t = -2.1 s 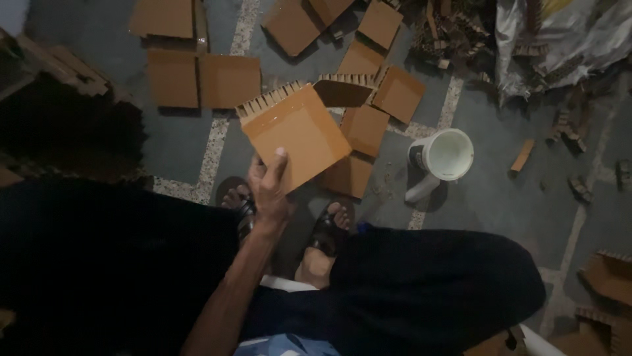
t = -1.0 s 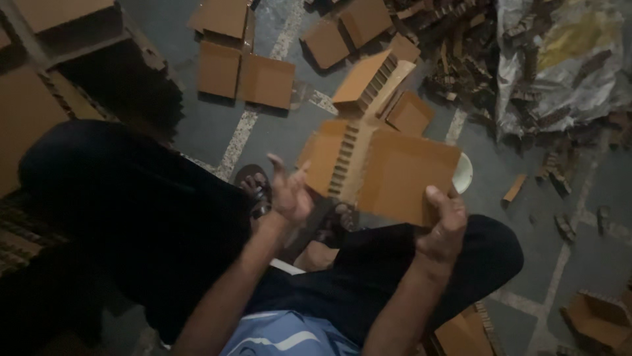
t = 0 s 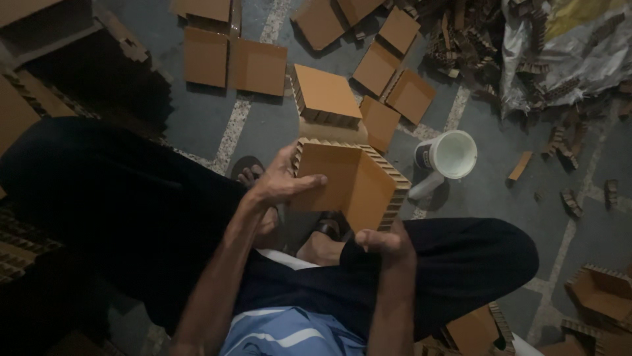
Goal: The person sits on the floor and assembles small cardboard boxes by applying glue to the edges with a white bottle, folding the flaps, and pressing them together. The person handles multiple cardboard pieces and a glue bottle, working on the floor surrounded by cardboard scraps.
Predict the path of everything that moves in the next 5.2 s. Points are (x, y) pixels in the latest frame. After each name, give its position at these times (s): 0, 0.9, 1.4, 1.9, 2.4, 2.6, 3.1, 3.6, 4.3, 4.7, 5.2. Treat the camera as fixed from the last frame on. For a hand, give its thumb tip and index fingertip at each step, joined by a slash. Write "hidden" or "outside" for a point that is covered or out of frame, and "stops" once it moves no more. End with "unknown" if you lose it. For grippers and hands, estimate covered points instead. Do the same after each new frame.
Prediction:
folding three-panel honeycomb cardboard piece: (346, 166) (341, 180) (322, 157) (295, 126) (298, 133) (303, 134) (301, 136) (297, 140) (296, 140) (295, 137) (301, 140)
left hand: (326, 181)/(324, 144) (338, 167)/(348, 144) (311, 145)/(323, 127) (296, 114)/(303, 102) (296, 118)/(304, 103) (302, 120)/(312, 107) (302, 125)/(316, 111) (309, 132)/(313, 112) (309, 131)/(313, 110) (310, 132)/(311, 112) (310, 122)/(313, 108)
right hand: (364, 234)/(359, 222) (357, 223)/(345, 199) (310, 178)/(325, 139) (292, 138)/(304, 119) (291, 146)/(303, 129) (302, 145)/(310, 134) (307, 142)/(311, 141) (303, 156)/(320, 136) (404, 181)/(402, 176) (401, 178)/(405, 178) (403, 155)/(403, 158)

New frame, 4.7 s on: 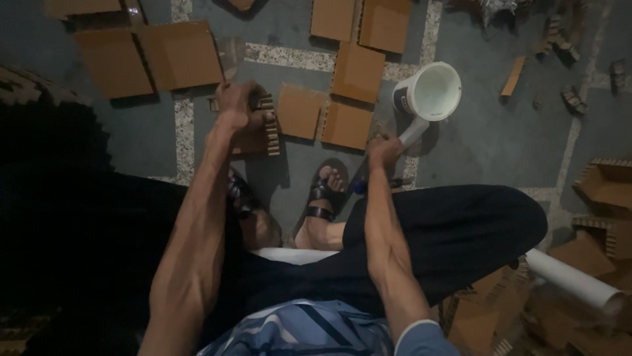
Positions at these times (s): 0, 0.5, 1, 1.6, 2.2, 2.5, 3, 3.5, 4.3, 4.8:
left hand: (268, 118)/(262, 95) (264, 108)/(263, 91) (273, 110)/(265, 88) (268, 108)/(267, 94) (259, 105)/(262, 97) (259, 107)/(263, 91) (253, 106)/(251, 81) (216, 108)/(210, 99) (220, 119)/(196, 111) (220, 129)/(182, 129)
right hand: (379, 138)/(383, 135) (373, 117)/(374, 120) (276, 109)/(277, 107) (276, 112)/(275, 109) (288, 116)/(287, 98) (264, 133)/(278, 75) (263, 135)/(265, 81) (266, 134)/(261, 91) (262, 131)/(273, 87) (261, 130)/(275, 88)

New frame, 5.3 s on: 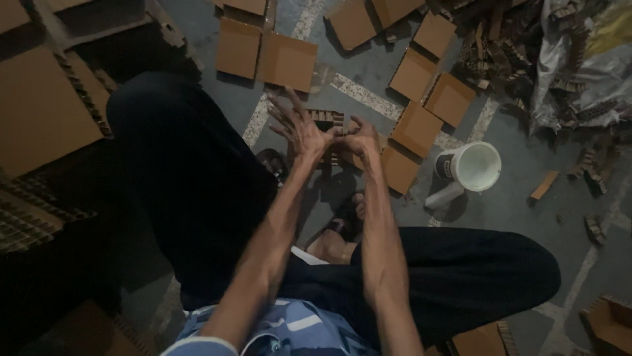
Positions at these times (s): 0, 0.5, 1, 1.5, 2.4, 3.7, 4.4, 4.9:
folding three-panel honeycomb cardboard piece: (324, 133) (325, 138) (323, 133) (330, 109) (353, 125) (349, 139) (371, 174) (368, 178)
thin yellow rubber band: hidden hidden hidden hidden (318, 92) (355, 127) (379, 164) (376, 172)
left hand: (335, 127)/(281, 91) (343, 126)/(289, 87) (346, 134)/(286, 104) (366, 148)/(346, 117) (309, 100)/(317, 80) (325, 120)/(335, 123) (354, 137)/(366, 145) (363, 163)/(361, 149)
right hand: (333, 140)/(354, 117) (329, 169)/(348, 154) (330, 153)/(346, 140) (345, 145)/(341, 136) (366, 148)/(382, 145) (361, 178)/(369, 156) (351, 232)/(439, 151) (346, 229)/(428, 159)

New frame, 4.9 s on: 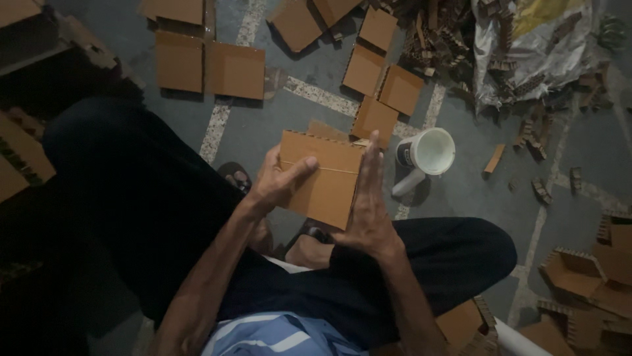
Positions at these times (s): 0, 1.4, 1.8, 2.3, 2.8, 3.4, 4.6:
folding three-panel honeycomb cardboard piece: (321, 178) (322, 175) (322, 177) (323, 179) (322, 176) (322, 168) (315, 155)
thin yellow rubber band: (328, 170) (328, 165) (329, 169) (333, 169) (332, 166) (331, 160) (321, 147)
left hand: (314, 163)/(312, 149) (317, 160)/(312, 143) (321, 164)/(316, 145) (323, 162)/(319, 144) (321, 160)/(317, 148) (319, 152)/(317, 143) (301, 139)/(307, 138)
right hand: (308, 231)/(371, 151) (317, 226)/(374, 147) (313, 223)/(373, 150) (320, 227)/(377, 149) (316, 233)/(378, 148) (319, 219)/(370, 146) (339, 231)/(358, 202)

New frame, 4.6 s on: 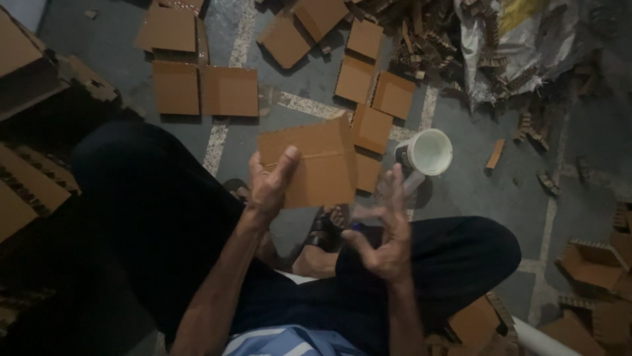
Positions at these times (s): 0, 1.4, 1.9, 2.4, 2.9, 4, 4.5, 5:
folding three-panel honeycomb cardboard piece: (309, 163) (328, 188) (330, 189) (326, 188) (325, 188) (325, 186) (322, 184) (320, 184)
thin yellow rubber band: (314, 155) (333, 181) (334, 185) (332, 183) (331, 183) (330, 182) (327, 177) (326, 177)
left hand: (293, 150)/(300, 148) (321, 172)/(318, 158) (325, 176)/(321, 159) (322, 177)/(317, 160) (321, 175)/(316, 161) (320, 176)/(315, 160) (318, 172)/(312, 156) (313, 169)/(311, 158)
right hand: (339, 236)/(355, 206) (416, 218)/(429, 134) (442, 206)/(430, 129) (424, 206)/(409, 126) (430, 206)/(413, 128) (422, 203)/(404, 129) (431, 196)/(401, 130) (418, 214)/(393, 143)

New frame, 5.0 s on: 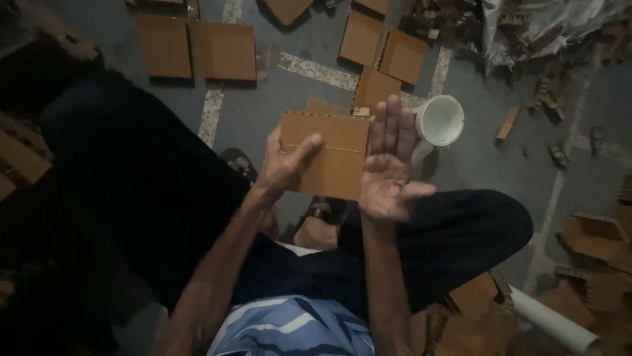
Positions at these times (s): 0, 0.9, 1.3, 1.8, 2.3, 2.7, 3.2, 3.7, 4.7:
folding three-panel honeycomb cardboard piece: (325, 155) (334, 170) (337, 175) (335, 171) (331, 152) (331, 157) (340, 162) (340, 174) (315, 125)
thin yellow rubber band: (331, 148) (339, 165) (343, 172) (339, 165) (333, 150) (338, 157) (337, 164) (342, 169) hidden
left hand: (317, 138)/(314, 127) (329, 156)/(325, 133) (335, 163)/(331, 142) (329, 156)/(328, 142) (310, 138)/(320, 135) (310, 139)/(325, 131) (307, 144)/(320, 143) (324, 156)/(327, 153) (285, 119)/(304, 118)
right hand: (432, 191)/(408, 111) (448, 172)/(422, 101) (469, 141)/(440, 76) (466, 167)/(460, 91) (457, 225)/(444, 143) (374, 180)/(410, 105) (410, 139)/(450, 96) (435, 132)/(449, 83) (362, 190)/(420, 158)

